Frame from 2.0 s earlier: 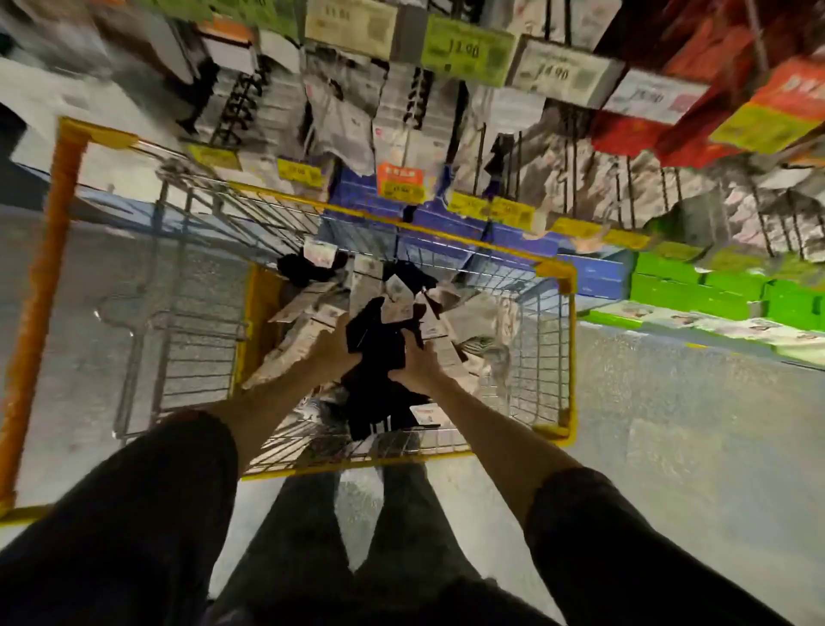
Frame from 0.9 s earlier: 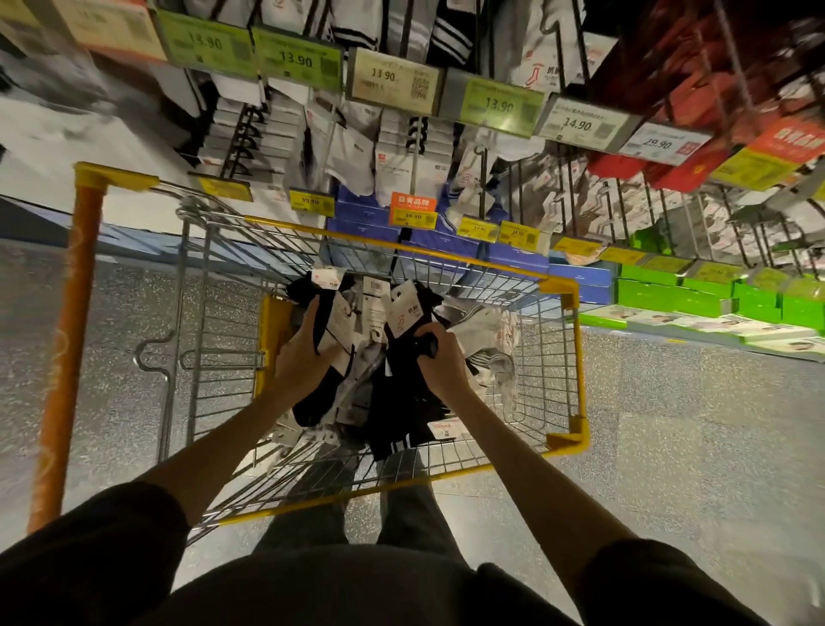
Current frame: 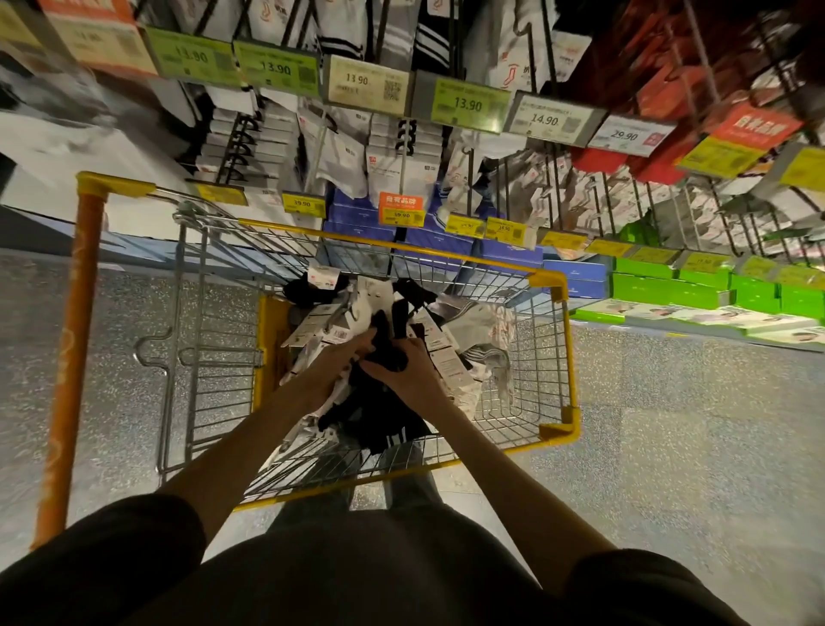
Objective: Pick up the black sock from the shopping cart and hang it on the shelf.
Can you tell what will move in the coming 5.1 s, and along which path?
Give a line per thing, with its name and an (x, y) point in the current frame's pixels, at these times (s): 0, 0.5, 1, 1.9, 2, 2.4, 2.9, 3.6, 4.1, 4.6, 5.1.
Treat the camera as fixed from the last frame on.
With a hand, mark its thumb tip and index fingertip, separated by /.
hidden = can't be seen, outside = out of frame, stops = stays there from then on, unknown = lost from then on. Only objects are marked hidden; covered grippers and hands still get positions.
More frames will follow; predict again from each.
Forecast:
black sock pair with white card: hidden hidden (395, 372) (401, 306) (372, 302) (359, 252) outside hidden hidden hidden hidden
black sock pair with white card: (379, 351) (366, 359) (341, 363) (338, 333) (331, 332) (302, 247) outside hidden hidden hidden hidden
left hand: (371, 334)/(373, 354) (366, 341)/(364, 341) (343, 335)/(317, 324) (337, 297)/(279, 245) (344, 281)/(299, 218) (302, 180)/(323, 134) unknown
right hand: (362, 364)/(378, 354) (369, 363)/(363, 347) (394, 368)/(419, 332) (414, 327)/(431, 273) (399, 315)/(402, 275) (403, 251)/(418, 210) outside unknown

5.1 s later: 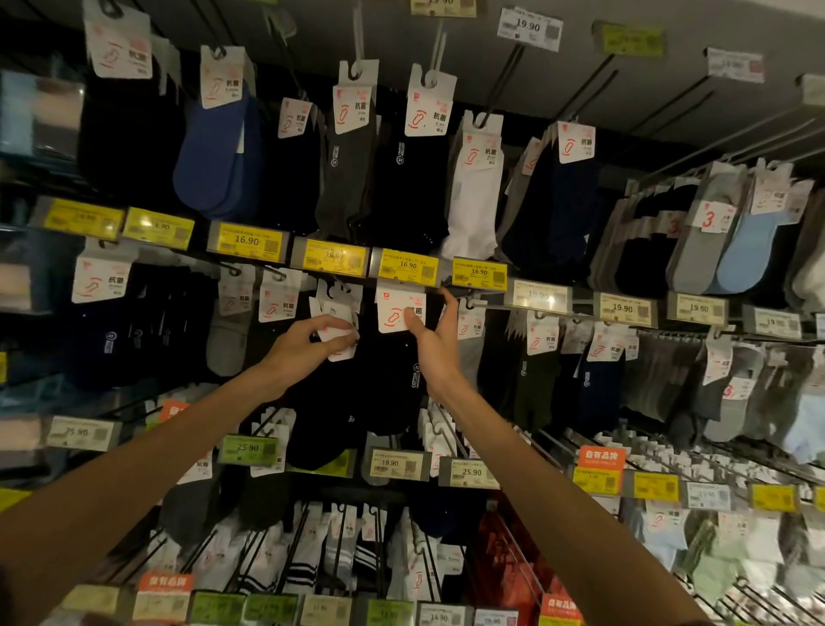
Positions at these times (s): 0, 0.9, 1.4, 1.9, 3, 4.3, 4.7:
black sock pair with white card: (394, 361) (397, 357) (390, 356) (396, 337) hidden hidden hidden
black sock pair with white card: (325, 394) (323, 389) (331, 391) (360, 422) (393, 368) (398, 341) hidden
black sock pair with white card: hidden hidden hidden hidden (325, 376) (366, 377) (396, 380)
left hand: (353, 334)/(356, 332) (343, 336)/(344, 322) (342, 346)/(306, 296) (357, 341)/(354, 333) (314, 329)/(323, 327) (359, 357)/(343, 331) (387, 351)/(383, 323)
right hand: (406, 313)/(431, 287) (407, 317)/(422, 320) (405, 326)/(429, 342) (365, 378)/(370, 362) (403, 322)/(415, 310) (414, 338)/(399, 347) (408, 349)/(408, 335)

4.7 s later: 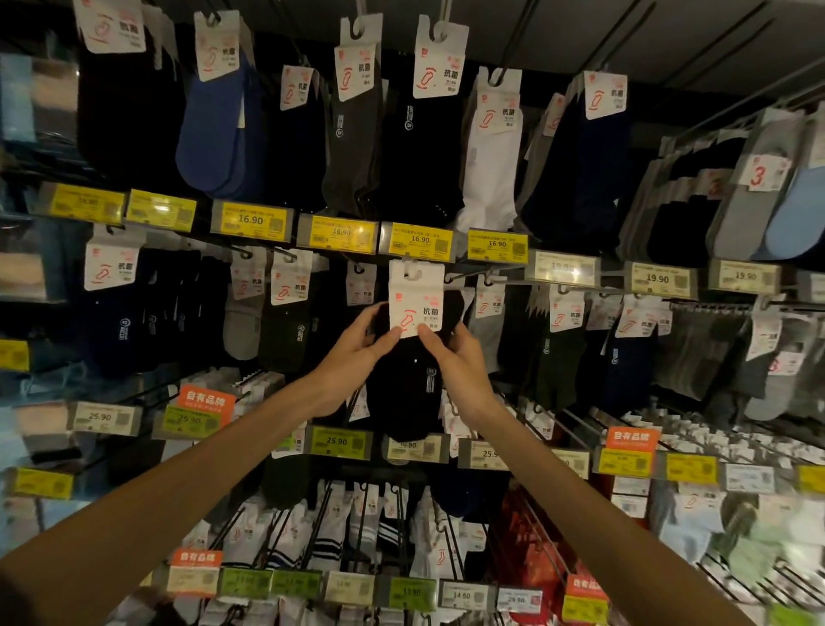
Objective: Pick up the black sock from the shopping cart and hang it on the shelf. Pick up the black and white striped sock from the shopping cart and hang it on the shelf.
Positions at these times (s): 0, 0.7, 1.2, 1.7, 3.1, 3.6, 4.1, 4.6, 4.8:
black sock pair with white card: (410, 361) (405, 340) (404, 321) (405, 311) hidden hidden hidden hidden hidden
left hand: (400, 331)/(395, 302) (393, 307)/(380, 268) (400, 321)/(405, 286) (403, 323)/(404, 288) outside outside outside outside outside
right hand: (421, 329)/(421, 314) (417, 303)/(452, 285) (401, 324)/(408, 290) (409, 326)/(407, 289) outside outside outside outside outside

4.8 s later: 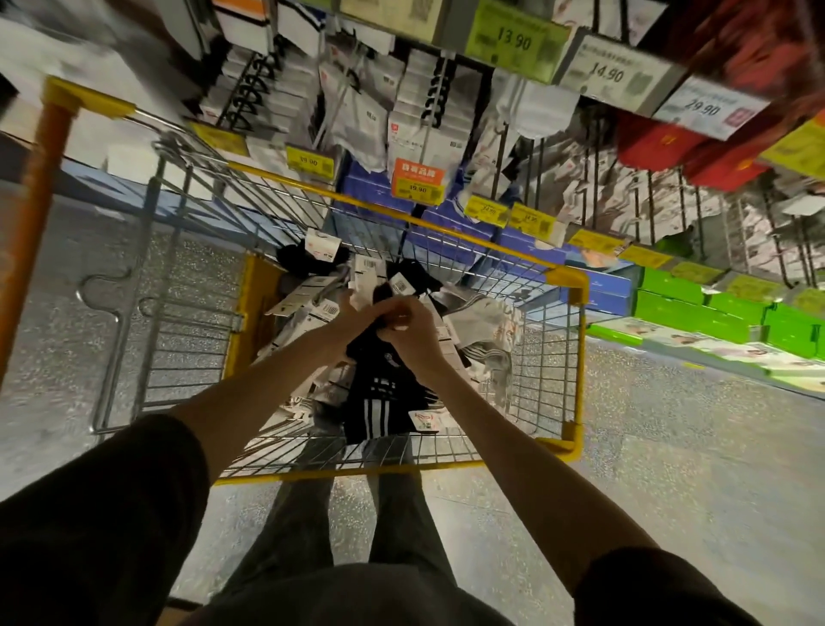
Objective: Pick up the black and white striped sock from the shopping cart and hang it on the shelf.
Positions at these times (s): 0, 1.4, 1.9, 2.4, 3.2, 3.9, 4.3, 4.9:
black sock pair with white card: (374, 348) (327, 330) (339, 306) hidden hidden hidden hidden hidden
black sock pair with white stripes: hidden hidden hidden hidden hidden (408, 331) (363, 253) (330, 275)
black sock pair with white stripes: hidden (391, 337) (380, 301) (332, 338) (355, 355) (347, 310) (295, 230) (254, 245)
left hand: (399, 301)/(363, 294) (335, 297)/(326, 280) (379, 253)/(391, 258) (346, 328)/(329, 306) (367, 343)/(354, 323) (362, 300)/(347, 271) (369, 161)/(353, 156) (345, 221)/(355, 172)
right hand: (386, 339)/(381, 316) (408, 318)/(403, 304) (424, 248)/(406, 238) (398, 377)/(408, 357) (407, 356)/(425, 349) (444, 333)/(444, 321) (382, 175)/(376, 119) (351, 145)/(377, 44)

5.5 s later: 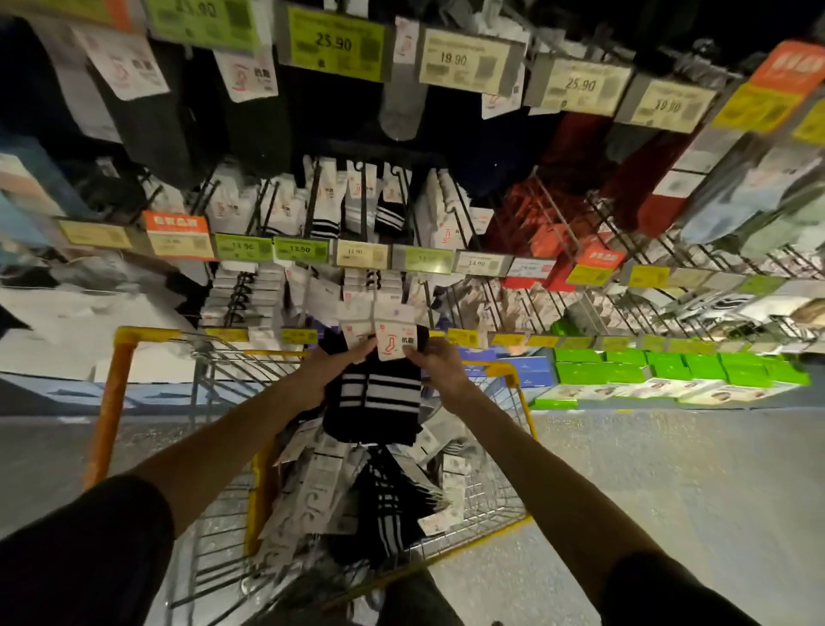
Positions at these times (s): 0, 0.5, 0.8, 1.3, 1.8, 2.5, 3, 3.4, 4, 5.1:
black sock pair with white stripes: (393, 381) (434, 309) (450, 289) (441, 280) (433, 282) (431, 275) (421, 201) stops
black sock pair with white stripes: (351, 378) (395, 316) (412, 296) (405, 287) (392, 298) (391, 293) (401, 302) (419, 317) (432, 309) (429, 289)
left hand: (381, 343)/(373, 348) (398, 308)/(390, 306) (402, 308)/(392, 301) (395, 299)/(386, 285) (388, 310)/(378, 298) (388, 299)/(373, 286) (385, 305)/(376, 306) (391, 307)/(388, 313) (388, 313)/(380, 306) (401, 286)/(384, 291)
right hand: (401, 350)/(411, 348) (410, 304)/(408, 304) (413, 299)/(412, 293) (415, 283)/(411, 282) (416, 289)/(414, 288) (416, 285)/(414, 276) (413, 289)/(407, 299) (400, 349)/(407, 338) (419, 329)/(422, 314) (422, 300)/(422, 297)

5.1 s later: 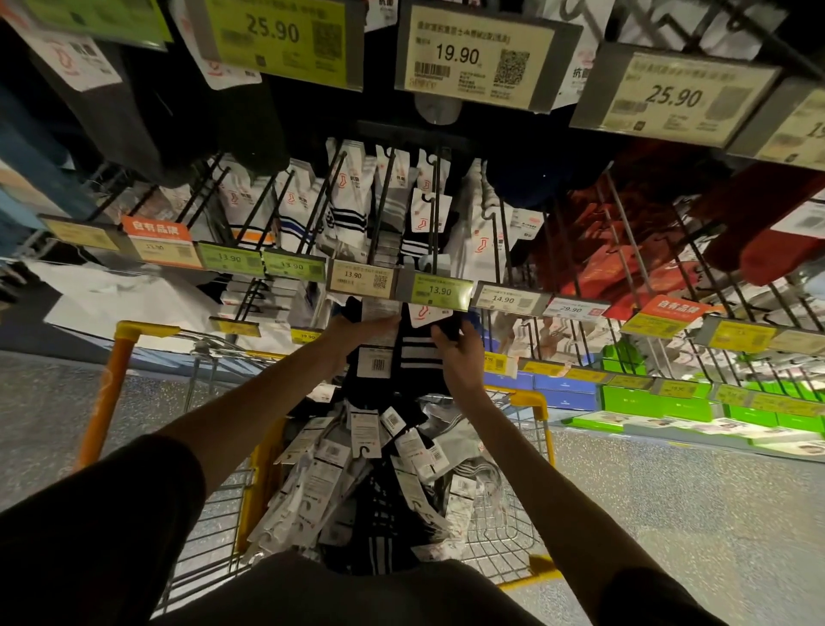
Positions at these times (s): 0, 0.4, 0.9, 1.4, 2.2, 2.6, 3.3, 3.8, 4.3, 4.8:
black sock pair with white card: (371, 355) (368, 350) (374, 369) (412, 393) (482, 67) outside hidden outside outside outside
black sock pair with white stripes: (424, 346) (423, 307) (421, 242) stops
left hand: (405, 319)/(391, 315) (381, 317)/(372, 312) (385, 339)/(384, 342) (403, 381)/(401, 342) outside unknown
right hand: (433, 330)/(436, 324) (439, 307)/(443, 305) (379, 372)/(386, 358) (410, 392)/(410, 385) outside unknown

